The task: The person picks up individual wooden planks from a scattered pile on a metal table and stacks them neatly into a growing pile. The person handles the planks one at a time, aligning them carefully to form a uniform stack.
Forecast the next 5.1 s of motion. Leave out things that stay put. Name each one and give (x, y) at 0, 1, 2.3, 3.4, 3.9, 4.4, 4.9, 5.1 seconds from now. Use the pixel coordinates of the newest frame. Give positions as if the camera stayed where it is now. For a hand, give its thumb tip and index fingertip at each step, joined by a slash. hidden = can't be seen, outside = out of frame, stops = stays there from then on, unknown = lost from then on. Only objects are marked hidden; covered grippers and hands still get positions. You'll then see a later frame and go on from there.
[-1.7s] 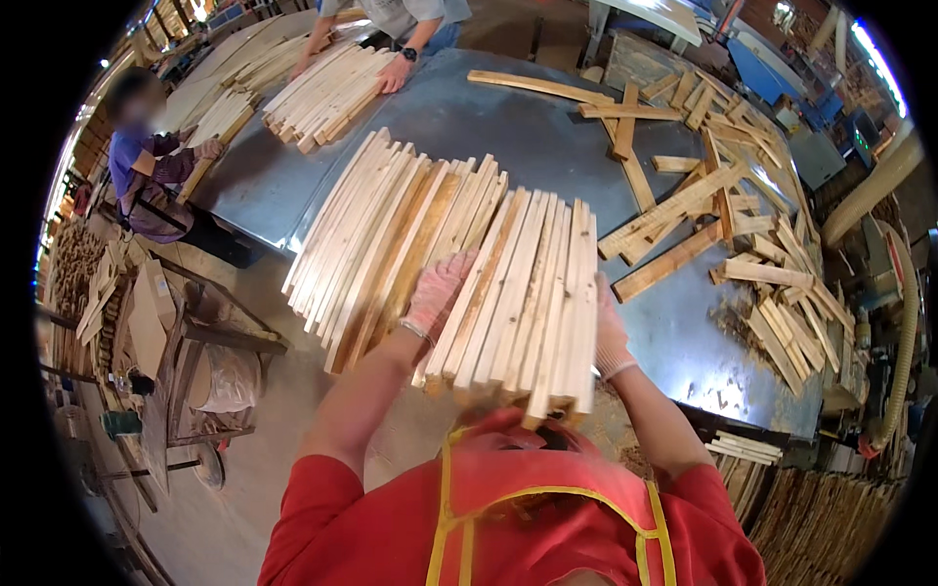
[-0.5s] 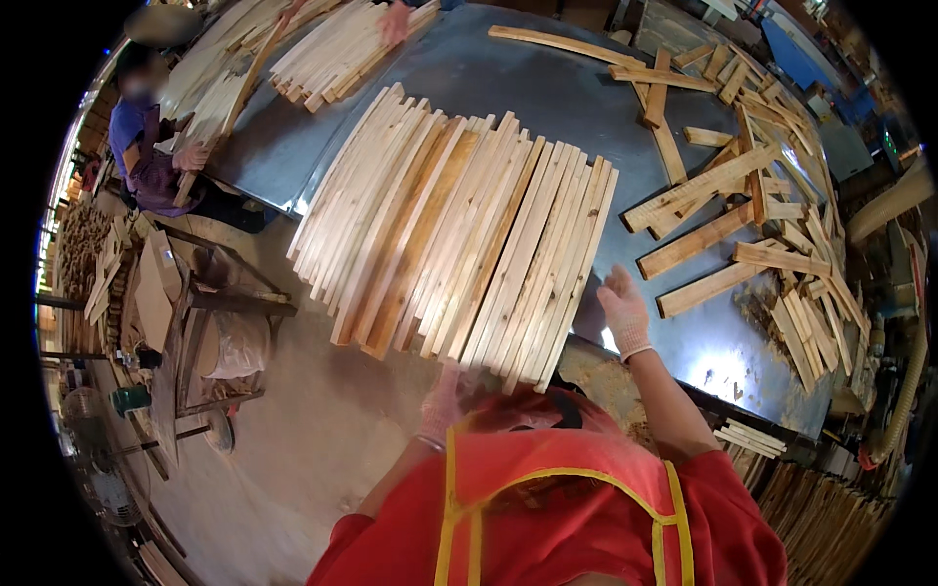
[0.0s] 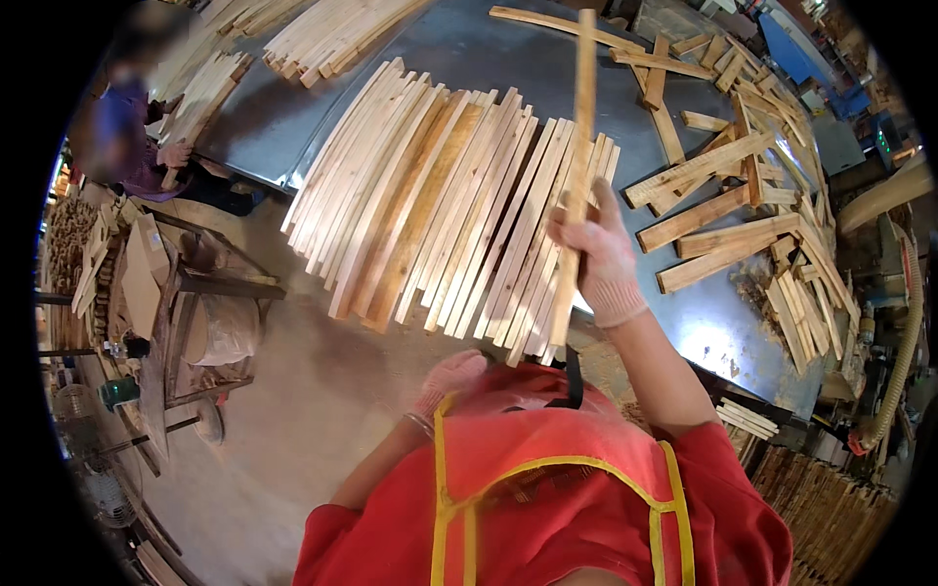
bundle of pale wooden planks: (539, 242) (539, 242) (550, 236) (525, 223) (444, 186) hidden hidden hidden
yellowish wooden plank: (577, 190) (728, 129) hidden hidden hidden hidden hidden hidden
pale wooden plank: hidden hidden hidden (669, 104) (669, 104) (684, 115) (635, 146) (635, 146)
brown wooden plank: hidden hidden hidden hidden hidden (793, 237) (770, 241) (739, 259)
left hand: (483, 362)/(480, 349) (477, 357)/(475, 341) (544, 333)/(547, 314) (415, 240)/(381, 192) (340, 186)/(318, 158) (429, 226)/(418, 178) (449, 226)/(448, 182) (547, 230)/(549, 181)
right hand: (565, 229)/(582, 185) (725, 146)/(723, 141) (567, 253)/(581, 246) (538, 267)/(547, 261) (440, 216)/(456, 227) (623, 147)/(613, 129) (737, 225)/(757, 228) (727, 255)/(753, 269)

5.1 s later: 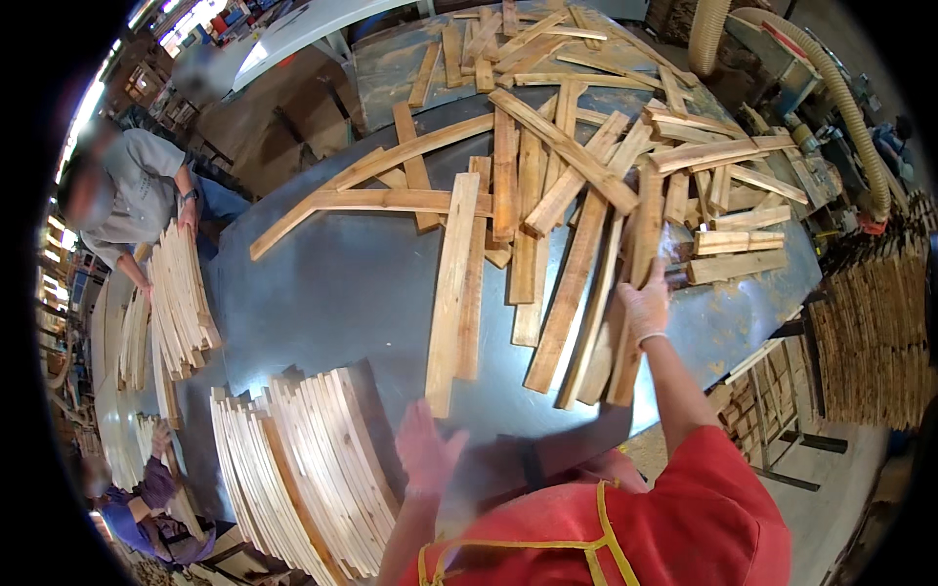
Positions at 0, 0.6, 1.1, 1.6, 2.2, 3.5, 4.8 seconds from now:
pale wooden plank: (451, 293) (399, 442) (375, 456) (375, 456) (375, 456) (375, 456) hidden
brown wooden plank: (636, 286) (475, 403) (371, 541) (314, 503) (300, 519) hidden hidden
long whitish wooden plank: hidden hidden hidden (480, 282) (497, 315) (410, 227) (410, 227)
tan wooden plank: hidden hidden hidden hidden hidden (509, 339) (386, 436)
left hand: (454, 439)/(419, 403) (433, 532)/(418, 524) (403, 540)/(376, 523) (349, 527)/(334, 524) (346, 530)/(315, 527) (503, 427)/(483, 401) (422, 476)/(394, 457)
right hand: (623, 284)/(659, 259) (495, 389)/(490, 356) (421, 500)/(400, 498) (476, 295)/(466, 263) (483, 345)/(486, 328) (550, 345)/(562, 310) (434, 451)/(418, 443)

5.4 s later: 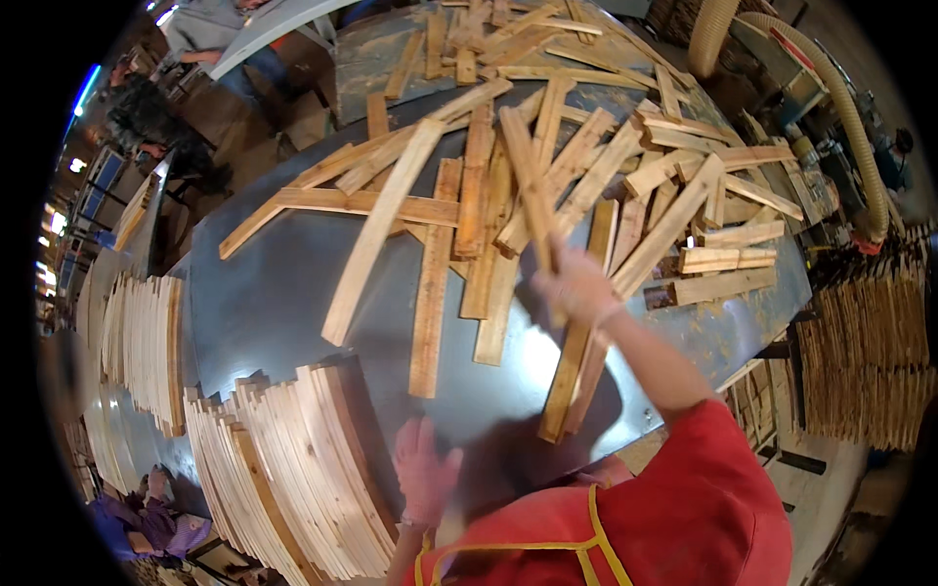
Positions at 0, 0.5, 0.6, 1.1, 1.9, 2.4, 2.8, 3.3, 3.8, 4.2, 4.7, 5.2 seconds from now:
golden wooden plank: (533, 202) (472, 354) (446, 395) (367, 449) (369, 457) hidden hidden hidden hidden hidden hidden hidden
light brown wooden plank: (660, 242) (623, 271) (591, 303) (531, 366) (483, 377) (478, 412) (412, 453) (370, 451) hidden hidden hidden hidden
orange-brown wooden plank: (434, 278) (434, 278) (434, 278) (434, 278) (434, 278) (434, 278) (434, 278) (433, 282) (431, 374) (437, 414) (391, 451) hidden
tan wooden plank: hidden hidden hidden hidden (531, 189) (572, 282) (429, 412) (397, 423) hidden hidden hidden hidden
light wooden plank: hidden hidden hidden hidden hidden hidden hidden (632, 215) (621, 240) (574, 305) (411, 447) hidden
long tan wooden plank: hidden hidden hidden hidden hidden (616, 368) (616, 368) (616, 368) (616, 368) (616, 368) (616, 368) (569, 413)
left hand: (456, 453)/(422, 418) (473, 455)/(440, 415) (463, 486)/(439, 446) (423, 514)/(385, 496) (476, 421)/(442, 389) (462, 535)/(427, 505) (471, 544)/(455, 534) (435, 493)/(389, 470) (463, 478)/(426, 453) (459, 483)/(444, 460) (458, 520)/(430, 497) (522, 475)/(485, 438)
right hand: (540, 280)/(554, 239) (608, 278)/(638, 252) (572, 315)/(606, 279) (392, 486)/(376, 447) (542, 225)/(544, 179) (571, 305)/(566, 276) (446, 478)/(450, 449) (425, 369)/(400, 355) (533, 244)/(547, 232) (570, 329)/(595, 287) (471, 431)/(470, 392) (603, 374)/(633, 350)

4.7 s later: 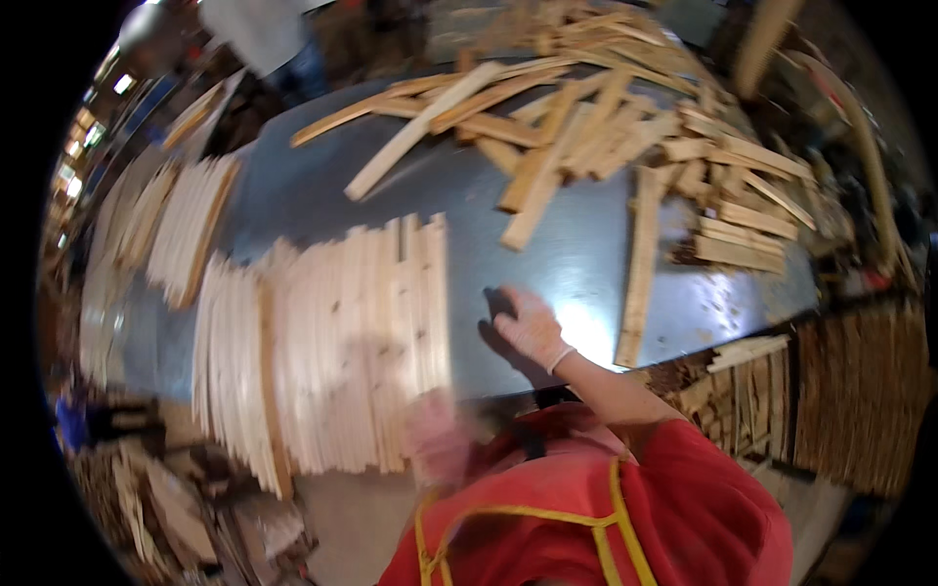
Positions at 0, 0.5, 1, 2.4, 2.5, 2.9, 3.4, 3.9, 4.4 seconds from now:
long tan wooden plank: (639, 264) (601, 267) (580, 263) hidden hidden hidden hidden hidden hidden
beige wooden plank: (740, 255) (740, 255) (709, 260) hidden hidden hidden hidden hidden hidden
bundle of knotty wooden planks: hidden hidden hidden (462, 334) (460, 325) (399, 146) (437, 326) (444, 333) (444, 333)
short wooden plank: hidden hidden hidden hidden hidden hidden (666, 244) (661, 251) (595, 232)
left hand: (460, 427)/(437, 394) (535, 383)/(507, 336) (499, 399)/(480, 365) (422, 343)/(398, 347) (430, 334)/(397, 339) (350, 207)/(291, 197) (388, 354)/(369, 325) (414, 447)/(408, 433) (472, 472)/(473, 460)
right hand: (498, 319)/(504, 285) (625, 290)/(651, 284) (690, 278)/(692, 266) (476, 299)/(487, 279) (476, 297)/(484, 276) (474, 121)/(479, 73) (491, 326)/(483, 282) (628, 266)/(647, 236) (652, 281)/(655, 241)

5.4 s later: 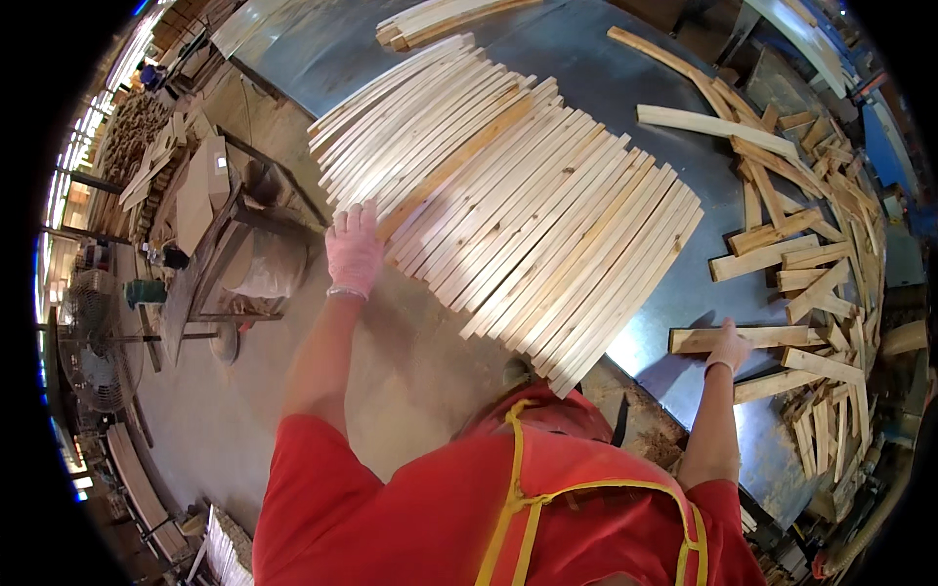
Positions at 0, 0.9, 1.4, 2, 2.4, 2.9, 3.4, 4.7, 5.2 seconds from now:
cream wooden plank: (740, 338) (742, 315) (738, 311) (738, 311) (738, 311) (745, 310) (732, 316) (732, 316) (735, 327)
cream wooden plank: hidden (756, 356) (740, 358) (749, 337) (751, 339) (750, 339) (750, 339) (750, 339) (739, 350)
tan wooden plank: hidden hidden hidden hidden hidden hidden hidden (740, 298) (770, 344)
left hand: (377, 234)/(369, 203) (493, 267)/(508, 286) (422, 254)/(433, 215) (435, 302)/(419, 279) (427, 293)/(438, 302) (518, 233)/(510, 203) (388, 243)/(382, 209) (599, 361)/(612, 334) (650, 335)/(665, 298)
right hand: (723, 319)/(745, 330) (651, 330)/(675, 312) (732, 349)/(765, 345) (625, 332)/(651, 308) (696, 325)/(700, 317) (685, 309)/(695, 296) (673, 298)/(671, 281) (741, 319)/(756, 307) (771, 355)/(764, 345)

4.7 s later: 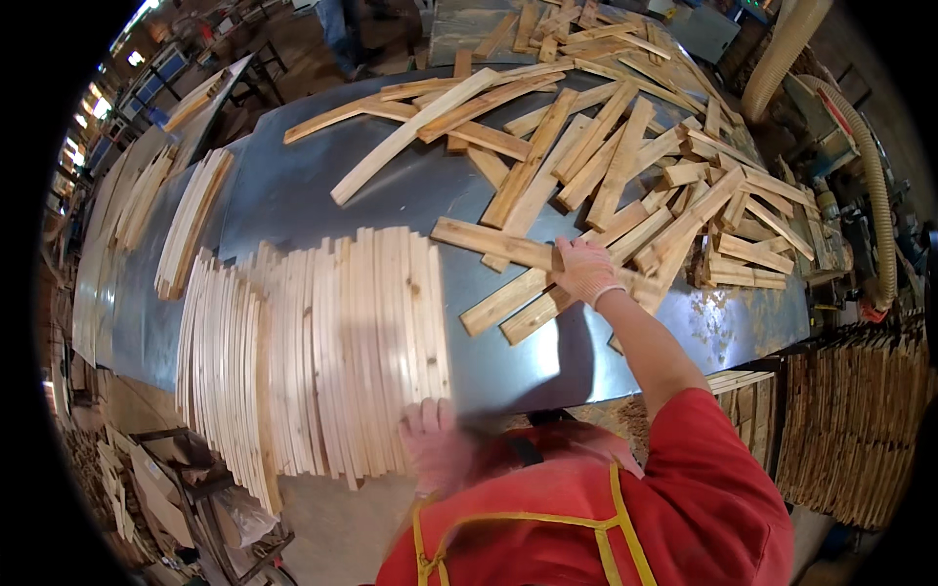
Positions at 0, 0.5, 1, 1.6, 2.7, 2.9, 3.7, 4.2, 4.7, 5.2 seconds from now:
cream wooden plank: (542, 275) (560, 277) (473, 348) (456, 326) hidden hidden hidden hidden hidden hidden
tan wooden plank: (535, 256) (600, 262) (512, 325) hidden hidden hidden hidden hidden hidden hidden
pale wooden plank: hidden (650, 233) (650, 233) (637, 238) (470, 334) (455, 332) (461, 339) (461, 339) hidden hidden
golden-brown wooden plank: (531, 158) (531, 158) (531, 158) (531, 158) (531, 158) (531, 158) (516, 245) (490, 318) (482, 347) (463, 347)
pale flat wooden plank: (536, 193) (536, 193) (536, 193) (536, 193) (536, 193) (536, 193) (550, 232) (541, 276) (543, 280) (528, 306)
left hand: (457, 428)/(443, 404) (492, 358)/(479, 318) (496, 473)/(477, 460) (525, 431)/(500, 388) (519, 443)/(484, 411) (509, 450)/(478, 422) (553, 329)/(507, 309) (531, 418)/(522, 386) (504, 455)/(467, 424) (543, 408)/(514, 376)
right hand: (552, 271)/(558, 245) (607, 273)/(599, 265) (512, 344)/(505, 328) (625, 272)/(648, 246) (475, 370)/(479, 342) (476, 333)/(464, 299) (567, 278)/(565, 251) (530, 314)/(531, 296) (491, 373)/(497, 349) (556, 308)/(562, 273)

